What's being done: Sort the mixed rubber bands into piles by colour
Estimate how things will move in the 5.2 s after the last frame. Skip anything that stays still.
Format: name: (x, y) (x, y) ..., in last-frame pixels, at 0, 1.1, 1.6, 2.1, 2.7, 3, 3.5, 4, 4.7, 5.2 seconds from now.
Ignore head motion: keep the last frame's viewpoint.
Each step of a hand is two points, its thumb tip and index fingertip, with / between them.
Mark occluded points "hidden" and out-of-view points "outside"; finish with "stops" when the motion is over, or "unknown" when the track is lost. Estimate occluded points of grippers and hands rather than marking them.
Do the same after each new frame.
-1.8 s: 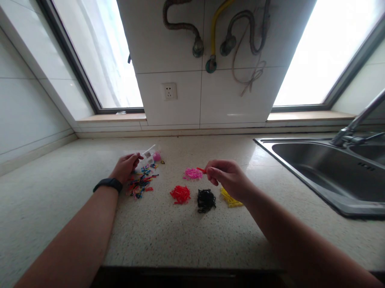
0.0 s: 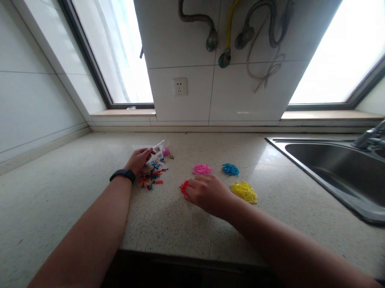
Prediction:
blue rubber band: hidden hidden hidden hidden hidden (154, 162) (189, 161) (205, 171) (205, 172) (203, 169)
left hand: (154, 149)/(155, 154) (156, 151)/(156, 157) (154, 151)/(155, 157) (154, 161)/(153, 162) (153, 163)/(152, 163) (155, 160)/(153, 161) (189, 160)/(187, 160) (201, 171)/(199, 169) stops
right hand: (186, 195)/(192, 195) (244, 151)/(242, 158) (244, 151)/(241, 158) (242, 153)/(240, 160) (241, 155)/(239, 162) stops

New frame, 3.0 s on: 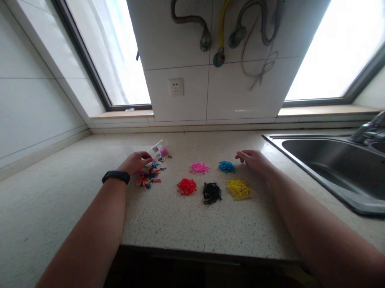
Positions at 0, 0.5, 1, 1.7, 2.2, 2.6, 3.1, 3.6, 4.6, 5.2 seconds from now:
blue rubber band: (153, 162) (185, 160) (199, 169) (200, 170) (198, 166) (197, 166) (196, 165) (194, 168) (222, 163) hidden
left hand: (153, 160)/(152, 161) (185, 159)/(183, 159) (196, 169)/(194, 167) (196, 171)/(197, 165) (195, 170)/(195, 166) (194, 169)/(193, 166) (194, 170)/(192, 167) (191, 168)/(191, 165) (220, 162)/(222, 163) (185, 146)/(187, 148)

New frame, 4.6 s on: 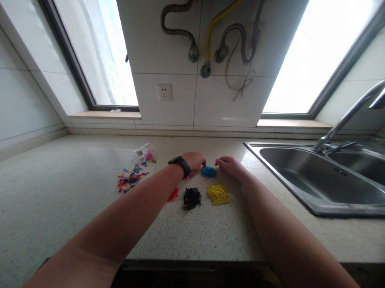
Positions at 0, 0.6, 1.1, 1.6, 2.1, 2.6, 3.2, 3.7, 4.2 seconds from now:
red rubber band: hidden (138, 186) (138, 186) (138, 186) (138, 186) (138, 186) (139, 186) (173, 170) (204, 162)
left hand: (203, 167)/(205, 168) (168, 151)/(170, 153) (134, 150)/(137, 152) (134, 149)/(137, 152) (134, 150)/(138, 152) (136, 150)/(139, 153) stops
right hand: (216, 161)/(215, 166) (216, 161)/(215, 166) (218, 160)/(217, 165) (219, 160)/(218, 164) (217, 157)/(215, 161) (151, 179)/(153, 179) (137, 187)/(143, 182) (174, 172)/(176, 174) (204, 162)/(206, 169)

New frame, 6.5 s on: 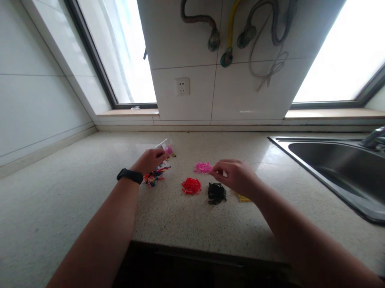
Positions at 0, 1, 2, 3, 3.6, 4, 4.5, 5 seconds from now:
red rubber band: hidden hidden (187, 171) (193, 162) stops
left hand: (169, 155)/(167, 161) (162, 175)/(163, 175) (185, 168)/(184, 168) (190, 168)/(186, 164) (189, 169)/(187, 166) stops
right hand: (211, 173)/(214, 175) (238, 156)/(241, 162) (235, 157)/(237, 163) (232, 161)/(236, 167) stops

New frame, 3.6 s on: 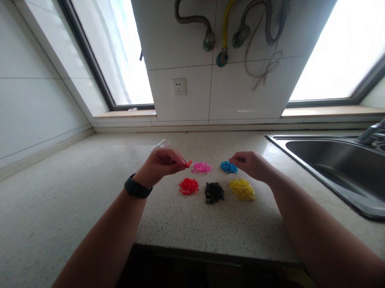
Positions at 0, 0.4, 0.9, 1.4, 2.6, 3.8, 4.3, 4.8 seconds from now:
red rubber band: (188, 164) (189, 164) (189, 164) (189, 164) (184, 185) hidden hidden hidden
left hand: (185, 169)/(182, 166) (185, 169)/(182, 166) (185, 170)/(182, 166) (184, 170)/(182, 167) (183, 186)/(184, 186) (183, 199)/(176, 190) (183, 186)/(176, 183) (179, 163)/(169, 169)

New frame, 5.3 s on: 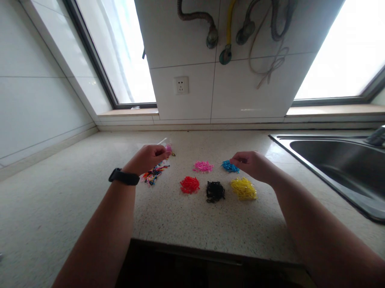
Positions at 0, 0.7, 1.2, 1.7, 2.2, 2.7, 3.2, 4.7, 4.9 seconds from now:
black rubber band: hidden hidden hidden hidden (166, 166) (214, 159) (228, 164) (222, 174) (222, 174)
left hand: (170, 154)/(165, 161) (155, 143)/(156, 151) (157, 144)/(158, 152) (158, 145)/(159, 153) (160, 146)/(160, 154) (163, 148)/(161, 156) (162, 148)/(161, 155) (165, 150)/(163, 157) (165, 151)/(162, 157)
right hand: (230, 161)/(234, 166) (175, 171)/(174, 170) (161, 172)/(163, 170) (164, 169)/(165, 170) (170, 164)/(169, 164) (217, 162)/(217, 161) (229, 168)/(231, 165) (226, 169)/(223, 174) (226, 170)/(222, 175)

